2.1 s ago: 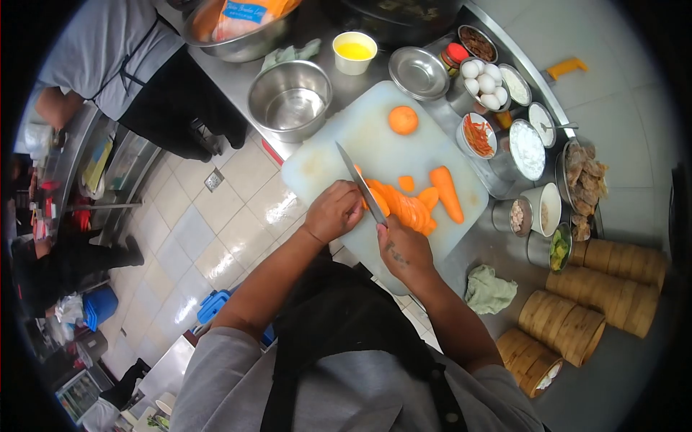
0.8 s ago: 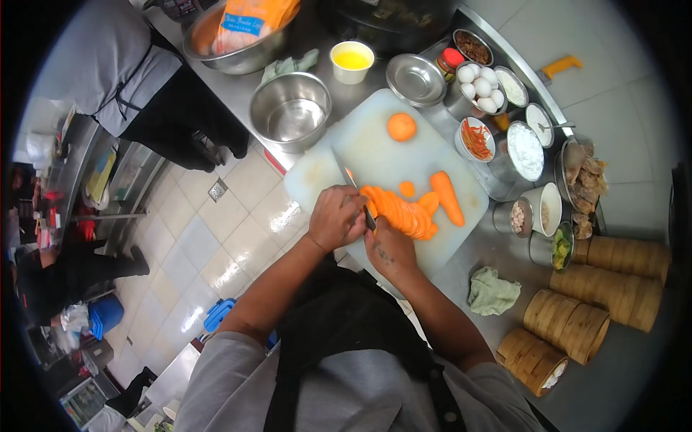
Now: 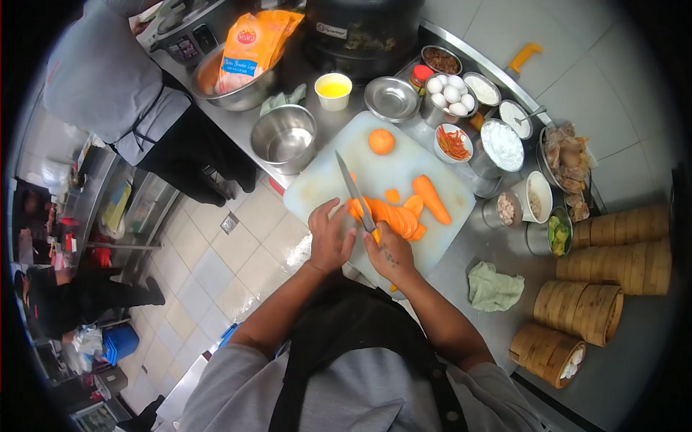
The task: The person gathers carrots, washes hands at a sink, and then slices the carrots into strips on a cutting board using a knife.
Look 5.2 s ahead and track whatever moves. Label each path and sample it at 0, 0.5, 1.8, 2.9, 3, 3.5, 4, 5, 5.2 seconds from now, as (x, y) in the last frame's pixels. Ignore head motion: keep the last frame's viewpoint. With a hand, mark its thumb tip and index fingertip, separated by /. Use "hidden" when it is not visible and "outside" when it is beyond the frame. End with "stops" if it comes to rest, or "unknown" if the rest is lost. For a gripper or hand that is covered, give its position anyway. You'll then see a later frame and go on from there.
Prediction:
chef's knife with yellow handle: (360, 202) (371, 206) (416, 234) (461, 211) stops
left hand: (355, 229)/(344, 198) (357, 227)/(343, 196) (344, 217)/(352, 231) (381, 258)/(379, 266) (375, 249)/(375, 256) (355, 214)/(357, 211) (366, 224)/(369, 190) (371, 230)/(372, 198) (370, 231)/(371, 199)
right hand: (365, 233)/(377, 226) (377, 237)/(388, 224) (432, 262)/(447, 237) (400, 249)/(403, 235) (378, 250)/(373, 243) (361, 237)/(362, 240) (386, 215)/(388, 220) (398, 220)/(399, 224) (393, 218)/(397, 221)

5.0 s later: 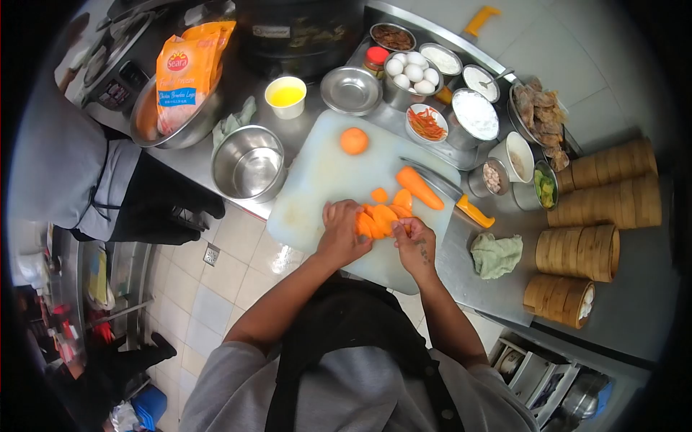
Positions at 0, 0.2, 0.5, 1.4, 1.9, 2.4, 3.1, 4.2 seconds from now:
pile of carrot slices: (379, 220) (379, 220) (377, 222) (375, 222) (378, 223) (367, 222) stops
left hand: (368, 238)/(361, 206) (367, 238)/(360, 208) (374, 242)/(366, 204) (375, 238)/(368, 200) (375, 239)/(366, 200) (368, 237)/(361, 196) (361, 234)/(357, 198) (339, 230)/(335, 206)
right hand: (394, 221)/(394, 223) (388, 220)/(391, 221) (386, 225)/(388, 222) (383, 198)/(383, 193) (379, 191)/(379, 184) (367, 229)/(361, 209) (368, 220)/(378, 209) (375, 212)/(380, 212)

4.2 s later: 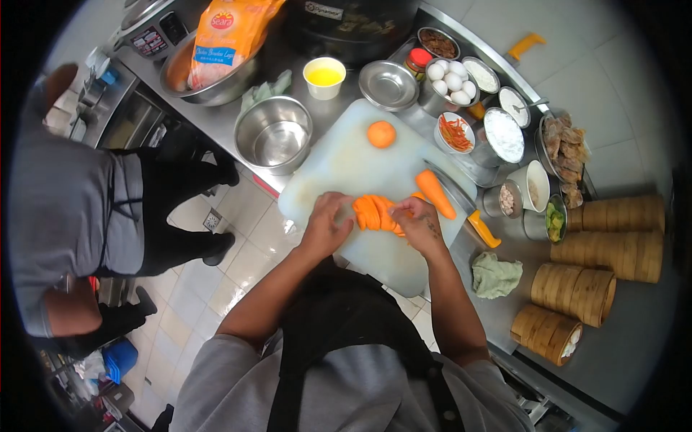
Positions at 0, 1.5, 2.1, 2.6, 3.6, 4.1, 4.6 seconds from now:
pile of carrot slices: (378, 214) (397, 217) (391, 217) (405, 221) (390, 218) (393, 219) (394, 225)
left hand: (351, 217)/(352, 193) (349, 217)/(342, 198) (354, 213)/(347, 200) (397, 246)/(402, 196) (403, 239)/(420, 212) (408, 243)/(418, 205) (398, 246)/(409, 204)
right hand: (391, 207)/(395, 208) (356, 210)/(357, 203) (438, 226)/(442, 220) (427, 237)/(435, 219) (421, 220)/(421, 221) (424, 213)/(423, 214) (413, 220)/(413, 220)

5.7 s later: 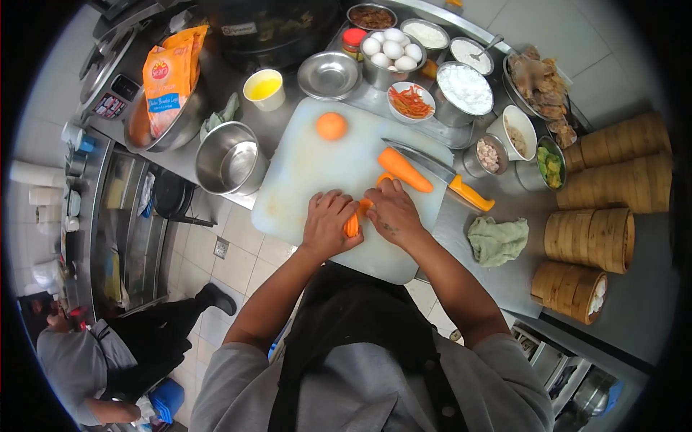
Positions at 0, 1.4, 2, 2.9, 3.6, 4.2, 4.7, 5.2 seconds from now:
pile of carrot slices: (354, 221) (352, 224) (352, 223) (353, 222) (354, 222) (355, 217) (360, 209) (352, 213)
left hand: (357, 226)/(357, 203) (357, 226)/(356, 206) (364, 229)/(355, 205) (360, 227)/(354, 205) (364, 227)/(354, 203) (365, 225)/(355, 195) (376, 222)/(369, 182) (367, 226)/(361, 186)
right hand: (373, 208)/(372, 197) (385, 183)/(397, 183) (359, 221)/(363, 220) (371, 208)/(381, 195) (384, 228)/(402, 220) (364, 207)/(363, 203) (371, 201)/(369, 198) (372, 204)/(370, 198)

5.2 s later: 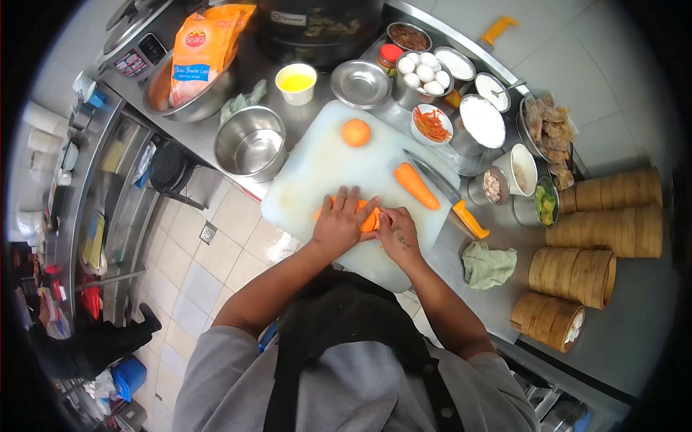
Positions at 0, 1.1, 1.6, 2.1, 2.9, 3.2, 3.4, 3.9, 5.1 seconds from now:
chef's knife with yellow handle: (449, 192) (449, 192) (449, 192) (449, 192) (449, 192) (447, 194) (442, 189) (422, 197) (428, 278)
pile of carrot slices: (362, 218) (352, 200) (353, 205) (350, 206) stops
long tapered carrot piece: (415, 186) (415, 186) (415, 186) (413, 184) (447, 242) (454, 239) stops
round carrot stub: (356, 133) (356, 133) (356, 133) (356, 133) (430, 275) (443, 266) stops
left hand: (374, 233)/(377, 194) (373, 215)/(375, 186) (369, 221)/(374, 192) (374, 211)/(374, 175) (425, 282)/(447, 266) (437, 275)/(455, 255) (381, 227)/(387, 213) (327, 222)/(321, 203) (361, 256)/(364, 251)
right hand: (382, 212)/(381, 207) (375, 201)/(378, 195) (380, 220)/(382, 204) (415, 200)/(430, 186) (462, 251)/(470, 248) (485, 234)/(495, 225) (468, 214)/(471, 200) (436, 223)/(447, 201) (434, 300)/(435, 297)

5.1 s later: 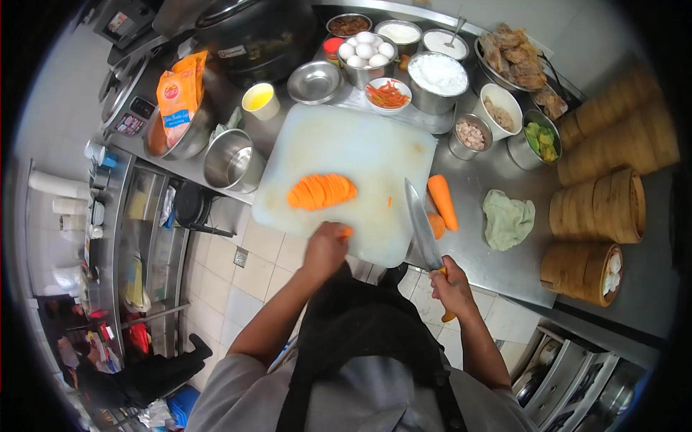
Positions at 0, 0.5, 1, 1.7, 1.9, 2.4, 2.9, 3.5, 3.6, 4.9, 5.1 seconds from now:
chef's knife with yellow handle: (428, 248) (399, 275) (392, 277) (395, 278) (394, 277) (390, 275) (384, 277) (380, 264) (380, 264) (451, 248) (433, 237)
small carrot slice: (345, 231) (383, 235) (382, 236) (383, 236) (383, 236) (382, 236) (383, 234) (388, 235) (389, 233) (288, 200) hidden
left hand: (343, 236)/(345, 230) (381, 231)/(379, 229) (382, 229)/(380, 227) (382, 229)/(379, 227) (382, 229)/(379, 227) (382, 228)/(380, 226) (381, 227)/(379, 225) (382, 234)/(387, 227) (384, 235)/(386, 227) (287, 196)/(283, 191) (292, 195)/(286, 184)
right hand: (431, 269)/(435, 266) (406, 283)/(401, 295) (401, 287)/(396, 297) (400, 288)/(395, 296) (401, 288)/(396, 296) (398, 284)/(392, 292) (388, 286)/(383, 295) (384, 275)/(387, 280) (383, 277)/(388, 282) (457, 268)/(465, 272) (439, 262)/(444, 250)

